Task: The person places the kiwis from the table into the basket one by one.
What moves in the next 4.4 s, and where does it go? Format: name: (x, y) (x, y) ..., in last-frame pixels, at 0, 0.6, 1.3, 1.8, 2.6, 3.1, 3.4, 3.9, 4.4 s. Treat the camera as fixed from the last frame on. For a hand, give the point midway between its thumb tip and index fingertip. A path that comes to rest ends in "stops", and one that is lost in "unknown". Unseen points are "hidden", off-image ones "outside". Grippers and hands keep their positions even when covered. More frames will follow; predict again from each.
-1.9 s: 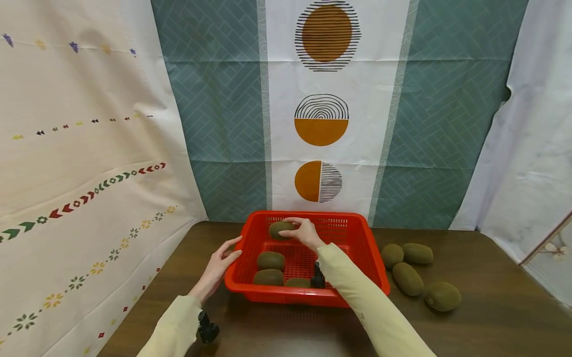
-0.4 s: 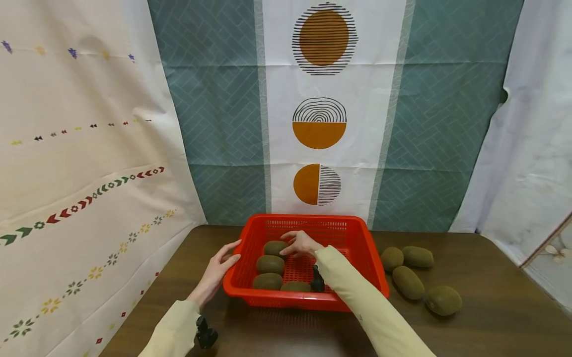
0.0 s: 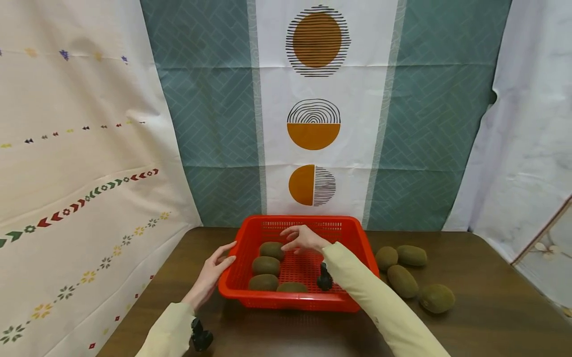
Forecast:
right hand: (279, 242) (295, 234) (354, 226) (399, 239) (422, 249) (416, 251) stops

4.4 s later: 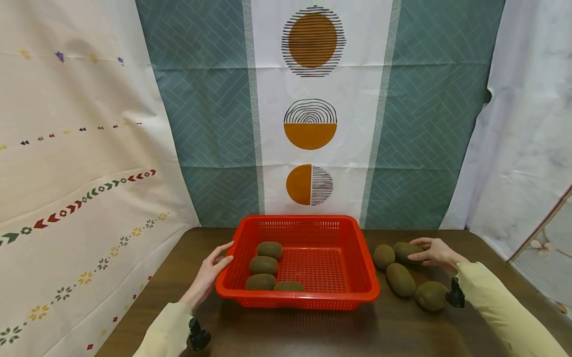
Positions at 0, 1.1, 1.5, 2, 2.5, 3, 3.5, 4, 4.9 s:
brown kiwi: (408, 253) (392, 223) (373, 219) (337, 216) (307, 224) (295, 238) (293, 245) (295, 248) (296, 250)
right hand: (409, 252) (395, 222) (377, 219) (339, 215) (308, 223) (294, 237) (291, 244) (293, 247) (298, 239)

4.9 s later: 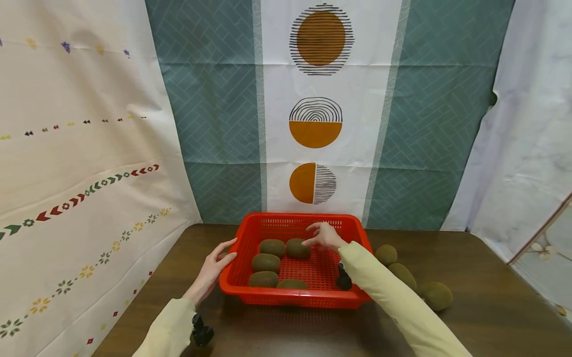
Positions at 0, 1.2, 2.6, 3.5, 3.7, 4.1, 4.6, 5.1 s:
brown kiwi: (436, 296) (436, 296) (436, 296) (436, 295) (436, 296) (434, 286) (413, 253) (378, 225)
right hand: (302, 238) (353, 219) (434, 275) (436, 289) (437, 291) (435, 280) (417, 249) (381, 223)

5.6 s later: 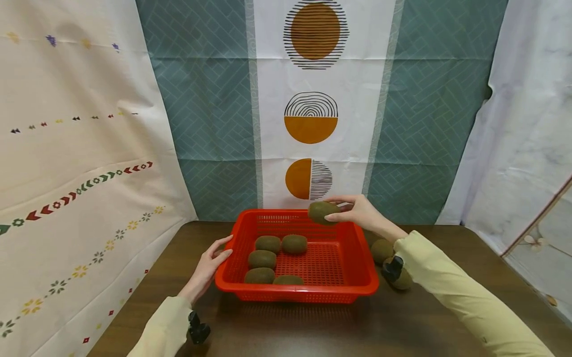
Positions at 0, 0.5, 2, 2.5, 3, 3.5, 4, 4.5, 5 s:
brown kiwi: (324, 213) (299, 232) (292, 259) stops
right hand: (325, 210) (296, 232) (290, 255) (294, 239) (313, 217) (360, 214) (396, 235) (403, 259) (396, 264)

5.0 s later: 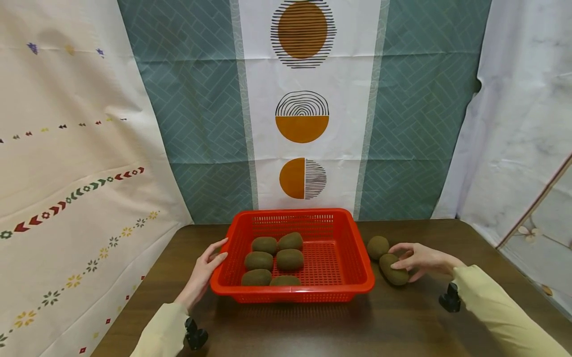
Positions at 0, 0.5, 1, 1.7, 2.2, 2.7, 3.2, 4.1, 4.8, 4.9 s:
brown kiwi: (393, 269) (393, 271) (392, 258) (360, 235) (326, 249) (317, 268) (317, 276) stops
right hand: (391, 260) (390, 263) (390, 250) (356, 228) (319, 245) (309, 265) (309, 276) (305, 263) (337, 225) (345, 223)

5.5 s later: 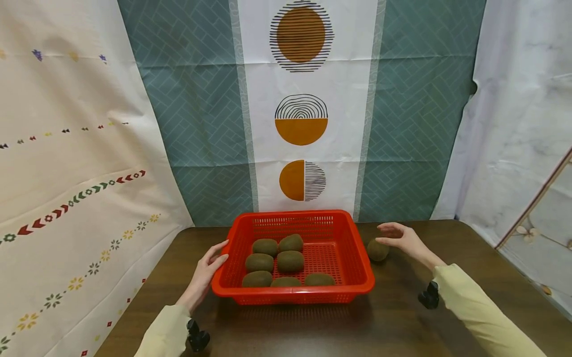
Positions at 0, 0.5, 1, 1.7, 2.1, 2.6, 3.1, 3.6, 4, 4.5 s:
brown kiwi: (377, 250) (378, 248) (377, 248) (375, 221) (354, 211) (318, 213) (305, 229) (307, 244) (309, 247) (309, 250)
right hand: (377, 234) (377, 243) (375, 247) (376, 220) (355, 209) (317, 211) (302, 228) (304, 242) (306, 246) (305, 248)

